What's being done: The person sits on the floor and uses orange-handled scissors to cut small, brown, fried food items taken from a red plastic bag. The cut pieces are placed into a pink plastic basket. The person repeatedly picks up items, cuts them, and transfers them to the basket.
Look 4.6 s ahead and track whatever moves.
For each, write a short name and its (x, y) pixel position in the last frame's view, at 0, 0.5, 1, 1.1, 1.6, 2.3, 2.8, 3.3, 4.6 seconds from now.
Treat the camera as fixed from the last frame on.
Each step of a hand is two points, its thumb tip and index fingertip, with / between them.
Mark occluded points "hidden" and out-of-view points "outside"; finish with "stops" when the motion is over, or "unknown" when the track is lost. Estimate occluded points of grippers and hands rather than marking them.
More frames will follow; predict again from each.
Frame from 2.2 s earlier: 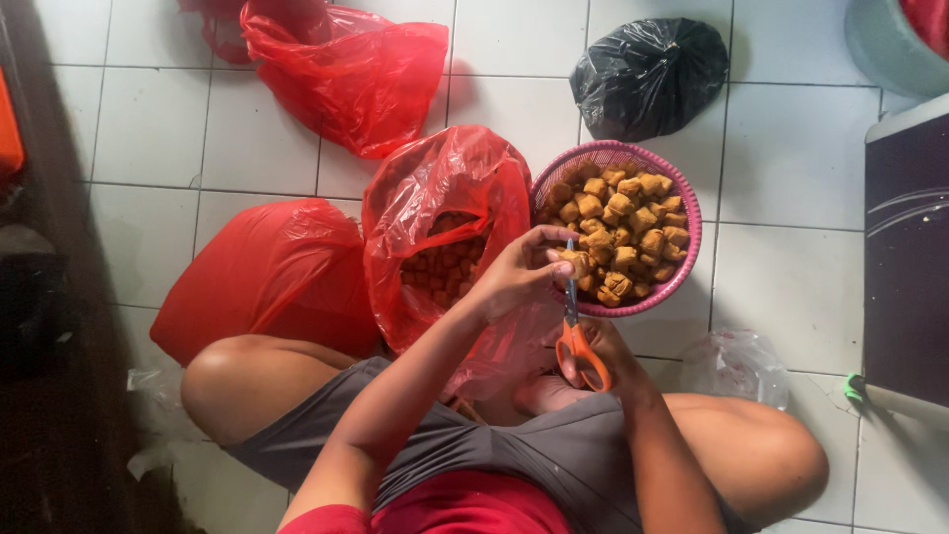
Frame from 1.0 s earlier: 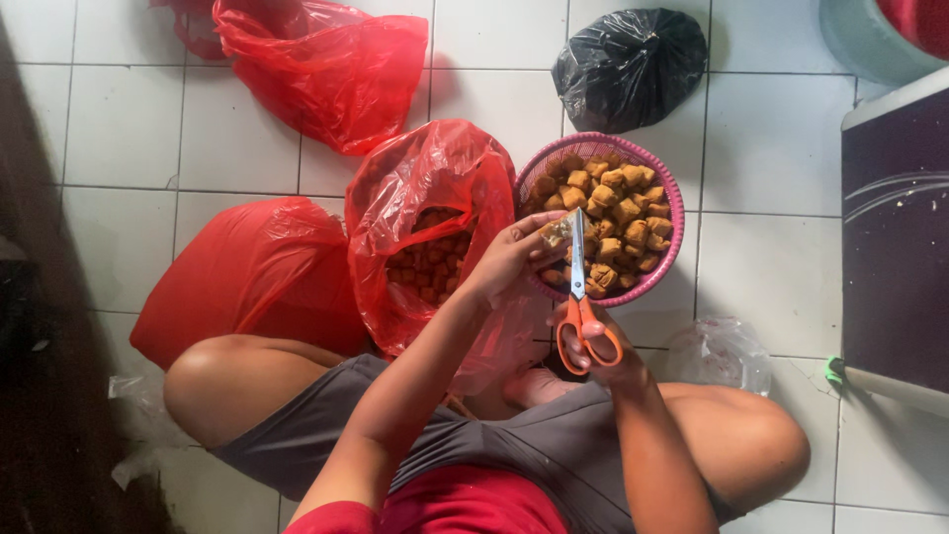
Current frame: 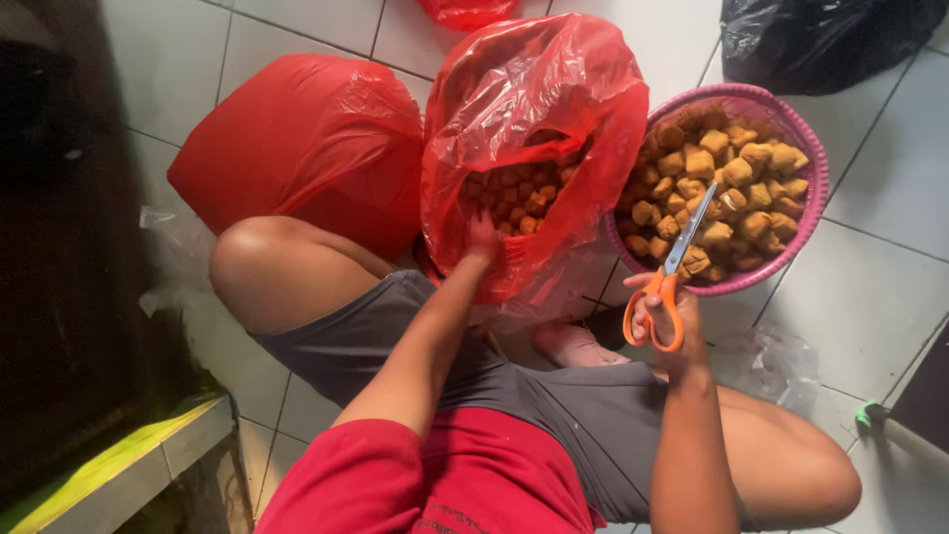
orange-handled scissors: (667, 274) (650, 271) (650, 308) (662, 314) (666, 310) (653, 298) (685, 294) (673, 284) (719, 288)
fried tofu piece: hidden hidden (650, 186) (664, 188) (687, 251) (685, 248) (687, 239) (677, 210) hidden
left hand: (506, 220)/(491, 195) (519, 213)/(515, 194) (635, 188)/(647, 181) (653, 190)/(668, 183) (684, 258)/(690, 257) (699, 263)/(705, 241) (681, 243)/(697, 224) (674, 209)/(675, 201) (628, 198)/(636, 194)
right hand: (649, 294)/(631, 283) (633, 292)/(615, 284) (669, 363)/(610, 325) (687, 370)/(631, 339) (666, 346)/(620, 323) (631, 331)/(627, 307) (681, 338)/(640, 314) (645, 311)/(643, 300) (677, 287)/(675, 287)

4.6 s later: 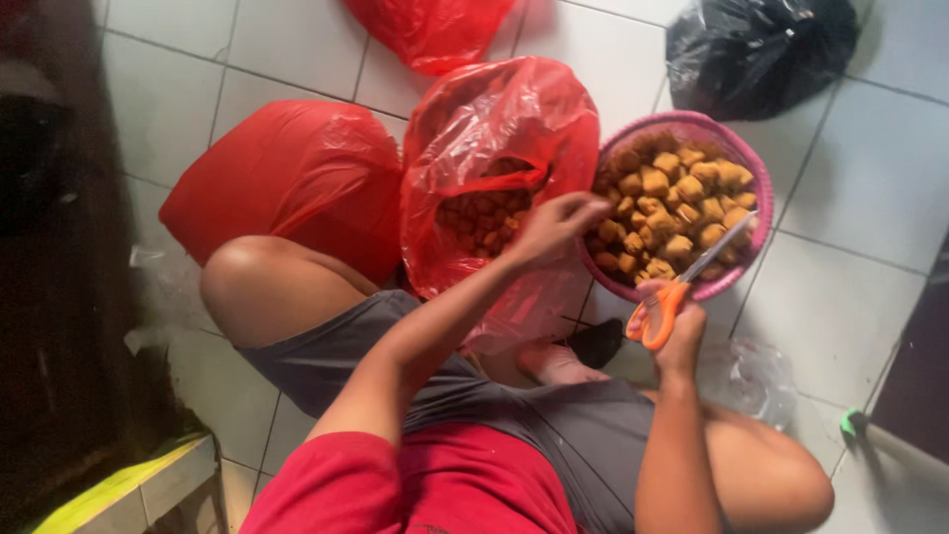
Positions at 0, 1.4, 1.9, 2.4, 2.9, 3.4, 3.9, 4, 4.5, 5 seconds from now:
orange-handled scissors: (682, 285) (692, 285) (691, 288) (688, 280) (679, 271) (642, 268) (506, 250) (510, 251) (639, 246) (705, 289)
fried tofu piece: hidden (685, 175) (710, 193) (719, 213) hidden hidden hidden hidden hidden hidden
fried tofu piece: hidden hidden hidden hidden hidden hidden hidden hidden (584, 202) (731, 179)
left hand: (595, 208)/(603, 204) (685, 169)/(693, 169) (710, 193)/(712, 198) (726, 218)/(725, 216) (651, 172)/(653, 169) (585, 205)/(588, 201) (510, 228)/(512, 200) (513, 218)/(509, 197) (589, 203)/(588, 204) (730, 175)/(737, 171)
right hand: (644, 286)/(643, 287) (700, 319)/(647, 298) (711, 331)/(644, 305) (658, 301)/(655, 296) (653, 288)/(651, 284) (618, 287)/(615, 282) (483, 275)/(492, 273) (489, 276)/(497, 275) (615, 272)/(614, 266) (730, 334)/(659, 303)

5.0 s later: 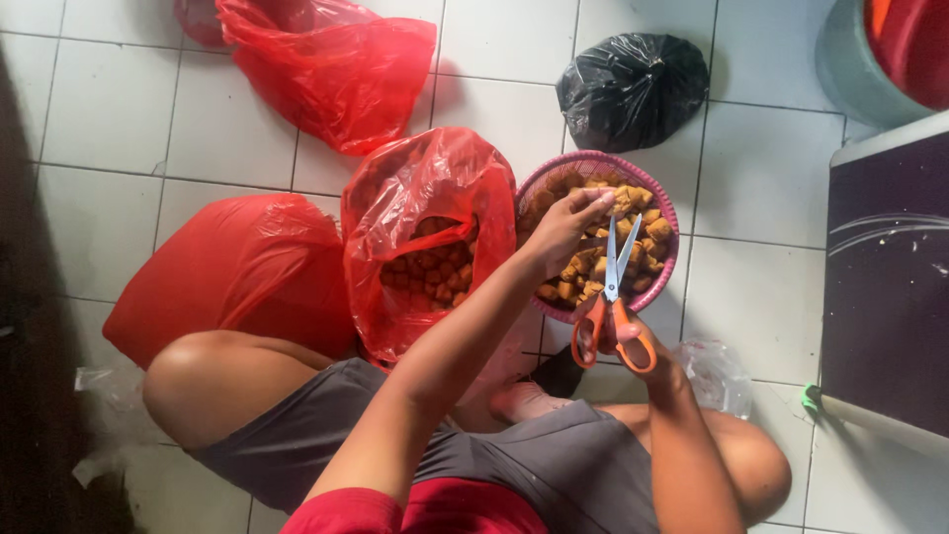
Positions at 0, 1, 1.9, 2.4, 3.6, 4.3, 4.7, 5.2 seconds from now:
orange-handled scissors: (611, 297) (500, 268) (517, 274) (571, 288) (591, 266) (577, 262) (593, 265) (503, 263)
fried tofu piece: hidden hidden hidden (528, 192) (585, 185) (586, 201) hidden hidden
left hand: (608, 197)/(616, 193) (440, 238)/(435, 239) (432, 255)/(422, 246) (513, 191)/(530, 186) (572, 174)/(587, 177) (580, 195)/(586, 206) (586, 216)/(592, 217) (438, 249)/(439, 249)
right hand: (636, 331)/(581, 318) (483, 291)/(489, 289) (499, 296)/(502, 293) (582, 327)/(546, 312) (617, 286)/(568, 293) (562, 283)/(563, 287) (577, 279)/(568, 284) (475, 289)/(484, 280)

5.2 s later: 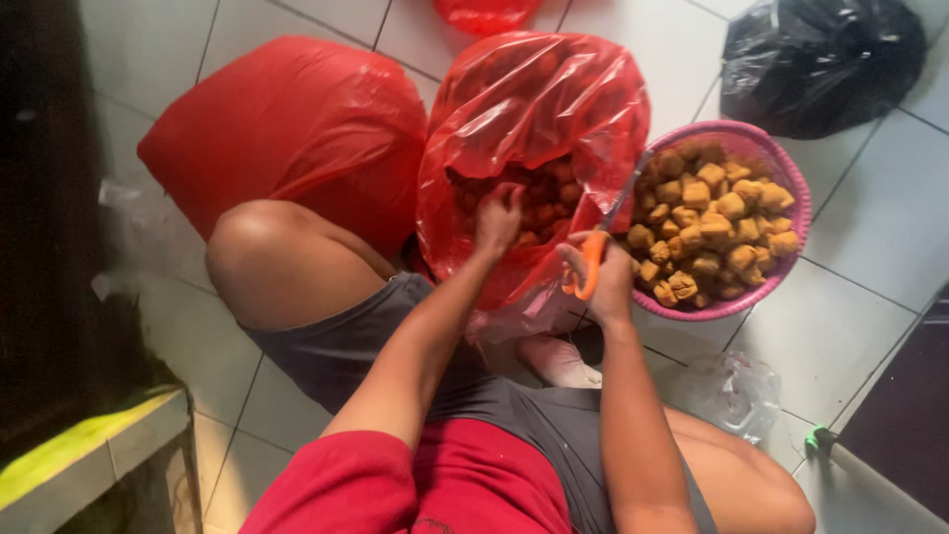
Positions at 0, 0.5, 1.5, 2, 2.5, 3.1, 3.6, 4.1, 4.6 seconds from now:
orange-handled scissors: (602, 231) (555, 204) (581, 237) (604, 254) (610, 268) (631, 256) (632, 250) (641, 240) (657, 259)
fried tofu piece: hidden hidden (589, 142) (640, 141) (643, 129) (665, 183) (668, 189) (677, 186) (658, 201)
left hand: (522, 183)/(521, 183) (530, 229)/(520, 203) (583, 131)/(593, 131) (625, 119)/(645, 140) (627, 114)/(649, 133) (654, 176)/(664, 182) (659, 181)/(662, 191) (671, 176)/(682, 174) (662, 204)/(669, 192)
right hand: (562, 249)/(572, 241) (525, 222)/(532, 219) (583, 267)/(553, 251) (620, 300)/(570, 272) (623, 320)/(589, 302) (637, 307)/(587, 264) (603, 289)/(595, 265) (615, 259)/(611, 260) (638, 268)/(629, 270)

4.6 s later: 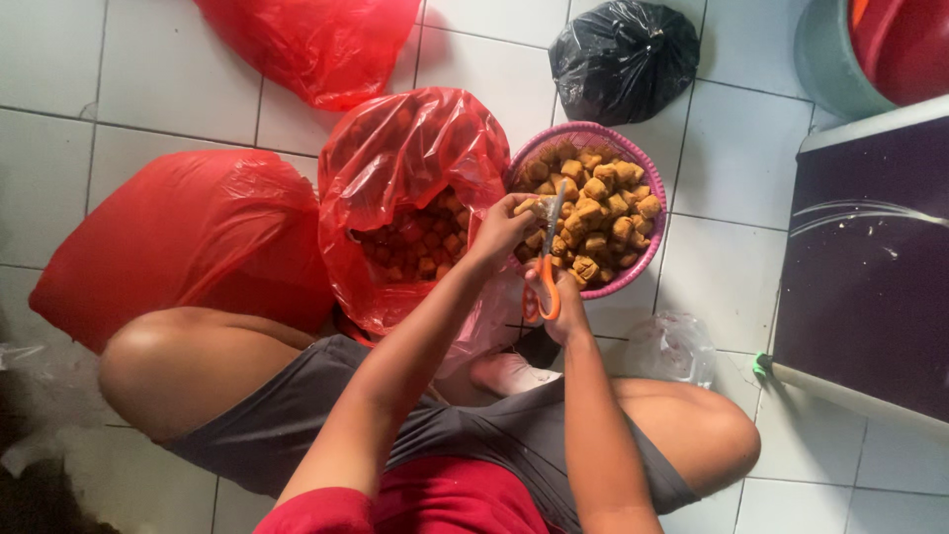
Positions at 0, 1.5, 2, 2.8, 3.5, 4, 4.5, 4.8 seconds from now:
orange-handled scissors: (546, 258) (501, 264) (503, 303) (518, 290) (538, 279) (595, 267) (439, 269) (466, 248)
fried tofu piece: hidden (448, 203) (500, 184) (523, 245) (528, 220) hidden hidden hidden
left hand: (536, 211)/(539, 198) (449, 204)/(461, 198) (490, 182)/(508, 179) (526, 251)/(528, 249) (521, 221)/(537, 209) (536, 202)/(542, 186) (410, 269)/(397, 251) (403, 266)/(402, 263)
right hand: (532, 271)/(528, 275) (491, 291)/(474, 281) (520, 354)/(473, 330) (506, 331)/(493, 312) (547, 320)/(521, 306) (587, 303)/(559, 278) (427, 295)/(434, 284) (447, 279)/(452, 268)

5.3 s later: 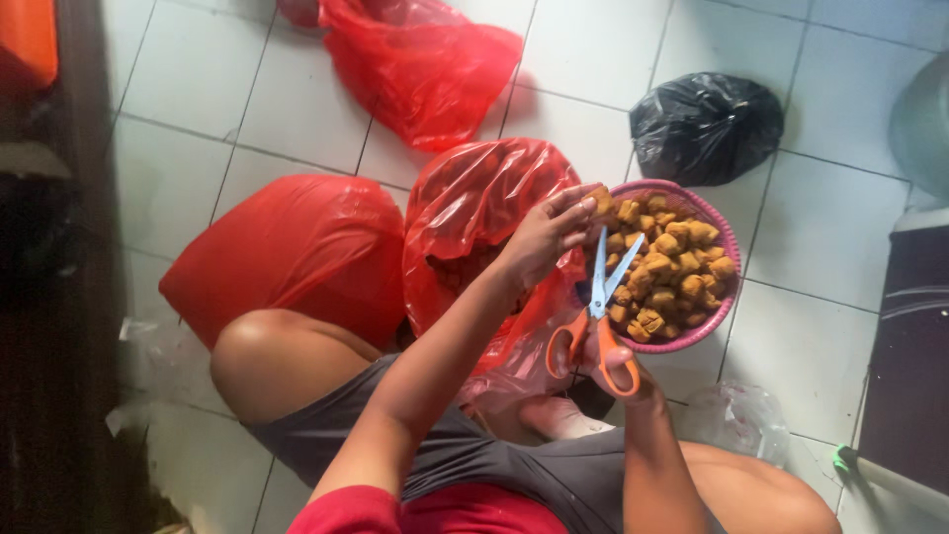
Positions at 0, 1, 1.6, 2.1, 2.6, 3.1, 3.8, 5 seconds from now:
orange-handled scissors: (596, 309) (617, 310) (625, 301) (675, 309) (599, 295) (533, 299) (623, 321) (635, 307)
fried tofu piece: (599, 203) (640, 259) (593, 253) hidden hidden hidden hidden hidden
fried tofu piece: hidden hidden hidden hidden hidden (520, 243) (639, 261) (631, 258)
left hand: (588, 205)/(600, 193) (640, 267)/(644, 239) (592, 249)/(595, 242) (525, 249)/(528, 247) (502, 269)/(484, 263) (522, 237)/(529, 237) (637, 270)/(638, 272) (632, 254)/(643, 250)
right hand: (627, 362)/(569, 336) (604, 341)/(589, 325) (618, 322)/(598, 315) (652, 324)/(641, 311) (577, 315)/(576, 307) (555, 322)/(507, 317) (633, 370)/(583, 337) (628, 333)/(608, 331)

